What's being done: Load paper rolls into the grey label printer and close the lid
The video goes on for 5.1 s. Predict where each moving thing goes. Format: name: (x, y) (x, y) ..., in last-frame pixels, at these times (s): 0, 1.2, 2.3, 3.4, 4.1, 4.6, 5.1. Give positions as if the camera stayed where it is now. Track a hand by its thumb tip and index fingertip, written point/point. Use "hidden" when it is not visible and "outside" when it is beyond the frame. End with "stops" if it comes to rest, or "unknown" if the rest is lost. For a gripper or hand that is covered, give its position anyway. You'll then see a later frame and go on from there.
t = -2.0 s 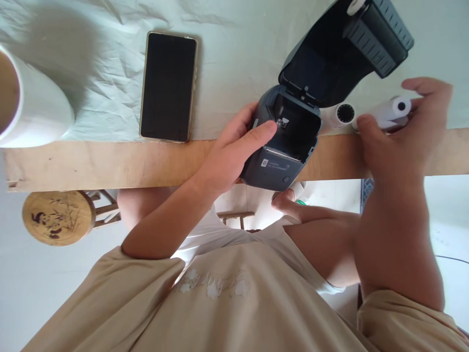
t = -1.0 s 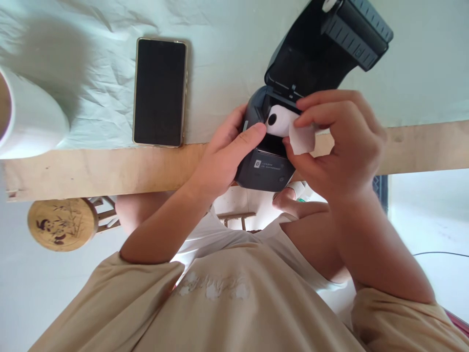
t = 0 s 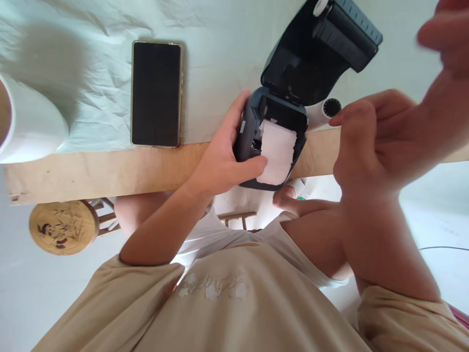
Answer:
white paper roll with narrow core: (278, 143) (270, 170) (282, 146) (453, 88) (387, 99) stops
thin paper roll with wide black core: (323, 112) (323, 112) (323, 112) (323, 112) (323, 112) (355, 94) (318, 120)
left hand: (268, 159)/(258, 92) (273, 134)/(266, 109) (245, 107)/(266, 108) (257, 123)/(267, 111) (258, 122)/(266, 109) (257, 124)/(267, 108) (259, 120)/(267, 110)
right hand: (359, 113)/(403, 36) (273, 150)/(283, 106) (316, 135)/(332, 116) outside/(428, 32) (330, 121)/(339, 87) (344, 109)/(371, 61) unknown

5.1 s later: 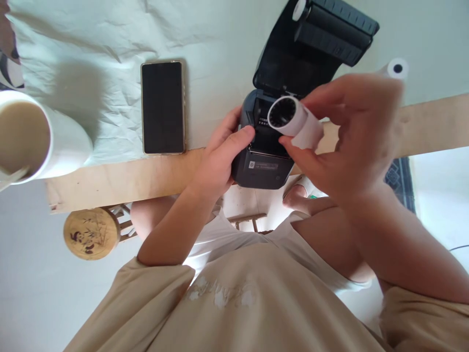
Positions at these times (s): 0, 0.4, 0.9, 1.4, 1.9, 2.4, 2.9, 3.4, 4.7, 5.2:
white paper roll with narrow core: (392, 71) (392, 71) (392, 71) (392, 71) (392, 71) (392, 71) (392, 71) (392, 71) (392, 71) (410, 62)
thin paper roll with wide black core: (309, 115) (276, 143) (274, 143) (278, 164) (272, 159) (270, 160) (279, 135) (282, 141) (317, 100) (317, 100)
left hand: (253, 120)/(262, 109) (260, 133)/(252, 96) (266, 148)/(252, 98) (255, 152)/(252, 100) (244, 118)/(253, 101) (237, 113)/(250, 93) (259, 123)/(257, 96) (265, 134)/(261, 100) (256, 124)/(255, 99) (255, 125)/(255, 99)

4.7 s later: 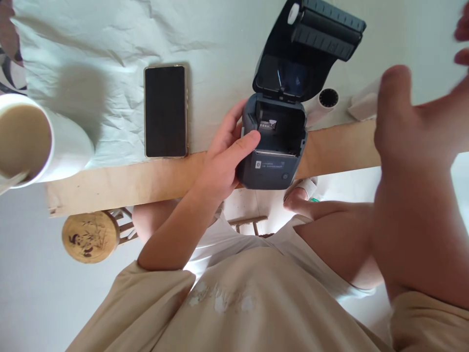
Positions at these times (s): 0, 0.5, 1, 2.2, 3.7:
white paper roll with narrow core: (364, 102) (417, 67) (310, 116) (279, 148) (271, 176)
left hand: (260, 129)/(260, 104) (259, 130)/(259, 103) (261, 128)/(262, 103) (273, 159)/(260, 102) (258, 123)/(262, 108)
right hand: (377, 88)/(433, 18) (405, 81)/(426, 44) (305, 141)/(321, 109) (349, 110)/(374, 44) (273, 164)/(285, 117)

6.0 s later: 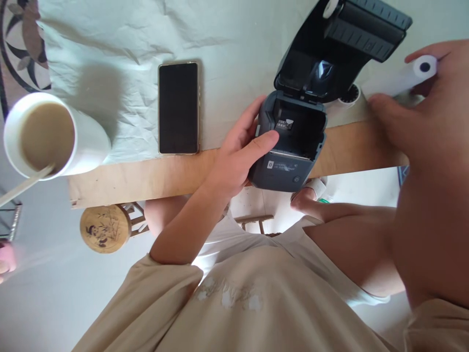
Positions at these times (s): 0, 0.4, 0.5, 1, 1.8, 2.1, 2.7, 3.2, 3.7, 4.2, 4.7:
white paper roll with narrow core: (403, 78) (417, 72) (417, 72) (417, 72) (417, 72) (417, 72) (417, 72) (417, 72) (417, 72) (417, 72) hidden
thin paper roll with wide black core: (346, 99) (340, 106) (342, 103) (313, 129) (298, 149) (295, 173) (291, 175) (286, 173) (305, 140) (297, 146) (420, 78)
left hand: (279, 130)/(280, 98) (277, 128)/(277, 97) (278, 128)/(279, 97) (278, 129)/(282, 99) (288, 154)/(277, 98) (290, 157)/(274, 99) (280, 130)/(280, 102) (262, 115)/(276, 97) (281, 128)/(284, 101) (284, 128)/(284, 102) (279, 129)/(283, 102)
right hand: (373, 109)/(412, 58) (323, 127)/(337, 80) (323, 123)/(336, 80) (313, 144)/(329, 101) unknown

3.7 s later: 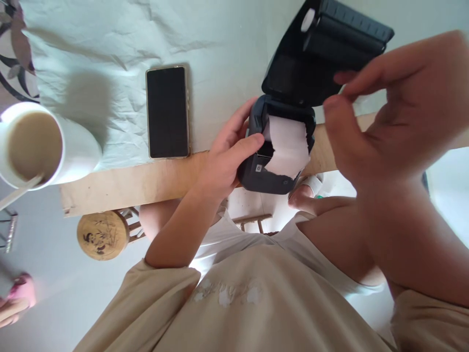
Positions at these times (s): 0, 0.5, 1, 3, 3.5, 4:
white paper roll with narrow core: (392, 70) (392, 70) hidden hidden (281, 142) (283, 149)
thin paper roll with wide black core: (288, 140) (283, 145) (390, 77) (348, 100) stops
left hand: (264, 129)/(267, 102) (267, 129)/(268, 103) (264, 130)/(267, 103) (265, 129)/(265, 103) (256, 130)/(262, 104) (272, 167)/(261, 97)
right hand: (326, 108)/(325, 106) (292, 153)/(291, 132) (352, 100)/(357, 79) unknown

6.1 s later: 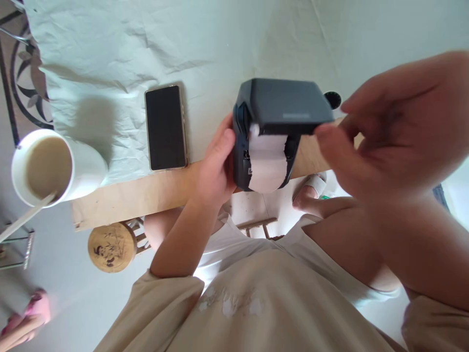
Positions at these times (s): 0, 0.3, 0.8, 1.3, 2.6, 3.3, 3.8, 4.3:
grey label printer: (270, 137) (268, 140) (271, 147) (266, 141) (268, 137) (266, 144) (268, 144) (270, 144)
white paper roll with narrow core: (267, 154) (272, 142) (279, 159) hidden (364, 86) stops
thin paper roll with wide black core: (332, 102) (332, 102) (332, 102) (332, 102) (265, 172) (275, 129) (266, 148) (273, 173)
left hand: (226, 123)/(251, 119) (247, 138)/(254, 117) (252, 150)/(258, 118) (243, 133)/(250, 120) (248, 131)/(249, 115) (249, 133)/(254, 118) unknown
right hand: (320, 130)/(325, 124) (315, 128)/(308, 122) (286, 168)/(289, 150) unknown

